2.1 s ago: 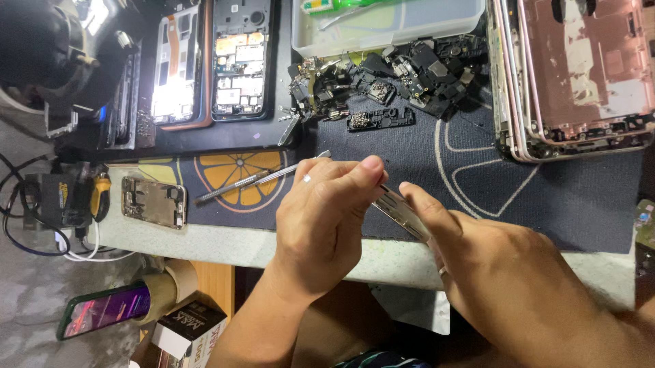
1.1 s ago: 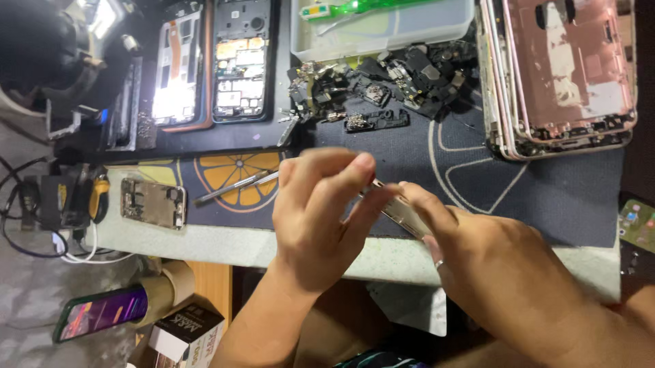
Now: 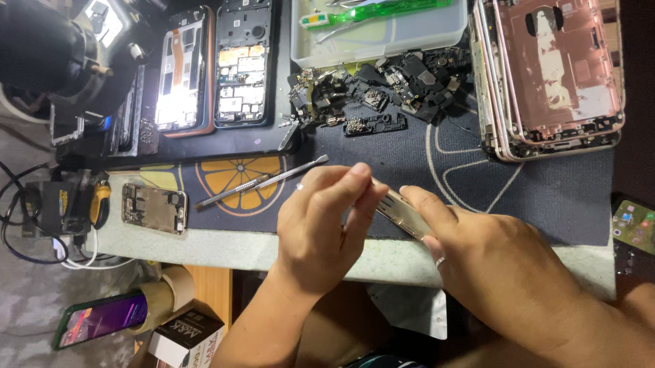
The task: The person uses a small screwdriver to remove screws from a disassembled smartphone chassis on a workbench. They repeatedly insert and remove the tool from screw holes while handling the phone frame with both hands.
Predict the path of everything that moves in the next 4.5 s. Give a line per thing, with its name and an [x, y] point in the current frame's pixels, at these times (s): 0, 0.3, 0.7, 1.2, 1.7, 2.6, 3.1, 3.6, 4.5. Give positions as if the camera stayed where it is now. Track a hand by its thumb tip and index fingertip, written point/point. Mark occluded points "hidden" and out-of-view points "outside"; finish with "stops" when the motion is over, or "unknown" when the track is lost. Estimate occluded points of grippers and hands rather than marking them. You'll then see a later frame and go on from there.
gold smartphone chassis: [407, 216] [406, 213] [411, 204] [411, 204] [410, 209] [412, 206] [412, 206] [417, 205] [370, 168]
small red-capped screwdriver: [365, 184] [344, 189] [342, 214] [372, 236] [352, 205] [373, 203] [380, 204] hidden hidden
left hand: [379, 186]/[363, 168] [363, 189]/[328, 176] [363, 221]/[312, 199] [387, 243]/[342, 225] [365, 206]/[335, 193] [384, 208]/[358, 200] [393, 207]/[368, 196] [400, 210]/[404, 190] [404, 211]/[421, 189]
right hand: [430, 240]/[417, 189] [428, 237]/[417, 187] [445, 229]/[407, 201] [419, 245]/[416, 220] [433, 239]/[422, 230] [434, 235]/[423, 222] [433, 233]/[425, 223] [429, 232]/[431, 230] [423, 233]/[438, 224]

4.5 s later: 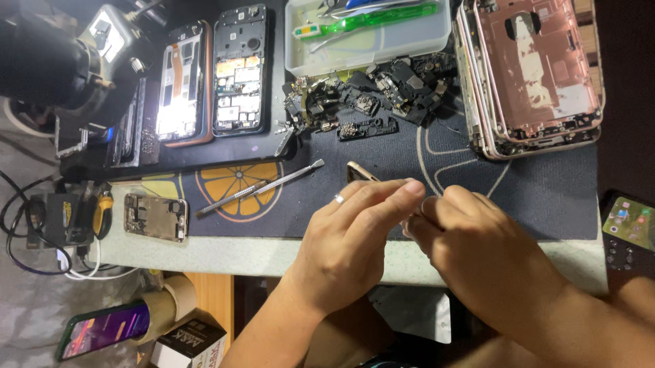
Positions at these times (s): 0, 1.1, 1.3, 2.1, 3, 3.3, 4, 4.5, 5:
gold smartphone chassis: [362, 173] [417, 208] [374, 190] [414, 207] [410, 205] [407, 208] [405, 205] [402, 205] [398, 205]
small red-capped screwdriver: hidden hidden hidden hidden hidden [377, 197] [357, 213] [334, 200] [329, 209]
left hand: [393, 211]/[407, 189] [409, 210]/[420, 183] [415, 218]/[412, 181] [399, 203]/[400, 176] [395, 203]/[383, 176] [386, 199]/[363, 179] [376, 222]/[325, 200] [345, 202]/[305, 187] [342, 214]/[295, 202]
right hand: [415, 234]/[430, 225] [422, 237]/[420, 228] [422, 233]/[425, 228] [418, 232]/[419, 222] [428, 232]/[415, 219] [430, 236]/[422, 229] [412, 240]/[413, 224] stops

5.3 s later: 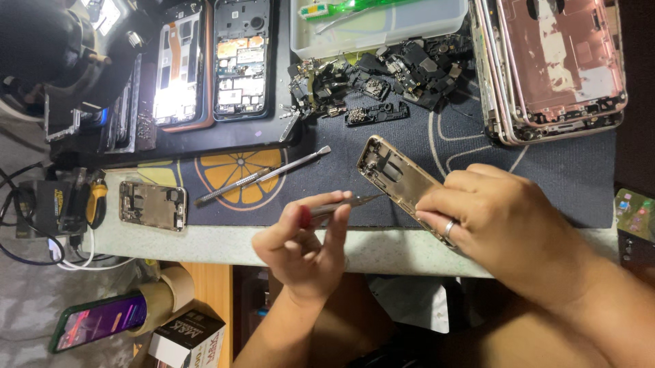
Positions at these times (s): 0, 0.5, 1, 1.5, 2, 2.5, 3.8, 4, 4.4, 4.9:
gold smartphone chassis: [412, 188] [416, 188] [418, 189] [421, 179] [402, 196] [402, 196] [387, 167] [386, 168] [399, 166] [434, 167]
small red-capped screwdriver: [334, 206] [325, 201] [331, 194] [344, 198] [334, 205] [329, 209] [335, 208] [334, 214] [309, 202] [302, 215]
left hand: [345, 212]/[293, 202] [325, 205]/[281, 198] [327, 196]/[289, 185] [338, 203]/[331, 198] [331, 208]/[323, 203] [328, 212]/[320, 207] [331, 213]/[322, 212] [330, 217]/[318, 218] [313, 210]/[291, 201] [320, 218]/[257, 213]
right hand: [425, 221]/[428, 210] [428, 215]/[431, 206] [427, 210]/[431, 199] [435, 220]/[436, 201] [415, 172]/[413, 159] [357, 121]/[365, 114] [400, 197]/[405, 184] [400, 195]/[407, 184] [408, 213]/[406, 181] [438, 227]/[433, 150]

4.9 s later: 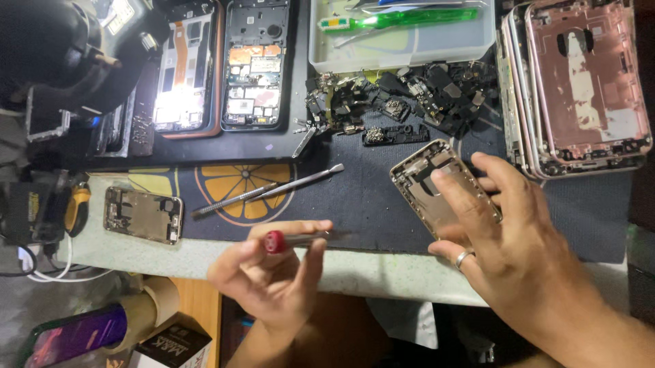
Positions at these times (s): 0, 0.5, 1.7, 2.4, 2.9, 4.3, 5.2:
gold smartphone chassis: [445, 197] [439, 216] [422, 209] [423, 210] [431, 210] [394, 247] [372, 247]
small red-capped screwdriver: [305, 238] [341, 221] [359, 227] [336, 211] [335, 219] [318, 243] [301, 241]
left hand: [322, 239]/[259, 237] [350, 224]/[308, 219] [367, 230]/[337, 223] [344, 218]/[298, 208] [343, 226]/[312, 214] [326, 245]/[298, 248] [298, 249]/[272, 255]
right hand: [439, 250]/[440, 175] [434, 233]/[407, 174] [424, 244]/[390, 182] [424, 236]/[392, 172] [437, 226]/[402, 164] [403, 237]/[392, 190] [375, 228]/[369, 213]

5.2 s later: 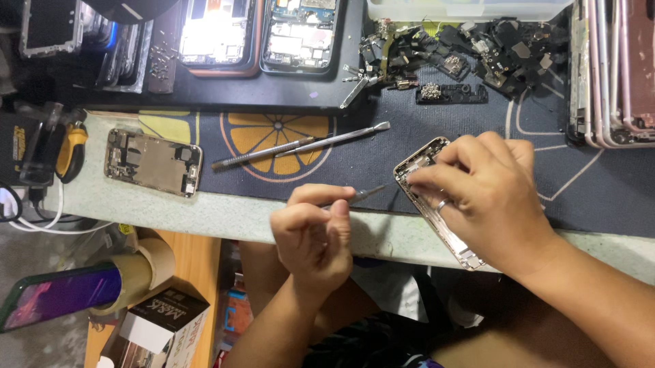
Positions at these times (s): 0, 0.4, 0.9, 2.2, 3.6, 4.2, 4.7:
gold smartphone chassis: [438, 204] [436, 203] [438, 203] [444, 199] [431, 186] [429, 192] [448, 211]
small red-capped screwdriver: [350, 199] [354, 207] [357, 208] [374, 215] [371, 218] stops
left hand: [344, 207]/[321, 211] [355, 211]/[332, 217] [359, 211]/[335, 217] [371, 220]/[349, 224] [373, 219]/[357, 231] [368, 218]/[344, 227] [365, 218]/[342, 227]
right hand: [418, 195]/[415, 178] [411, 198]/[417, 184] [416, 190]/[424, 185] [429, 213]/[428, 198] [432, 206]/[433, 196] [430, 204]/[435, 193] [434, 196]/[437, 191]

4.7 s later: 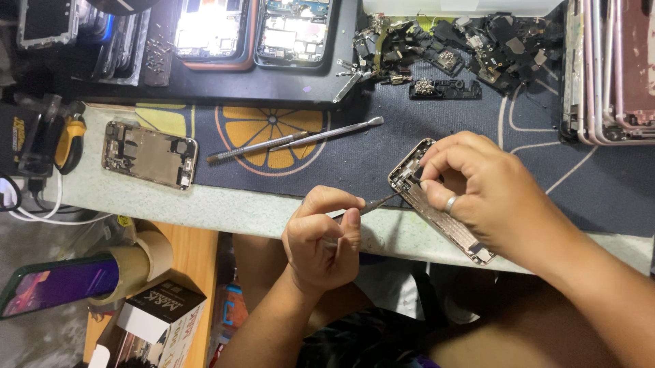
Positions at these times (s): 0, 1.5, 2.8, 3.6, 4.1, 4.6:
gold smartphone chassis: [440, 204] [424, 194] [421, 178] [421, 182] [425, 174] [421, 177]
right hand: [426, 190]/[429, 185] [419, 216]/[414, 197] [416, 196]/[423, 186] [410, 212]/[417, 187] [411, 202]/[417, 188] [415, 189]/[420, 185]

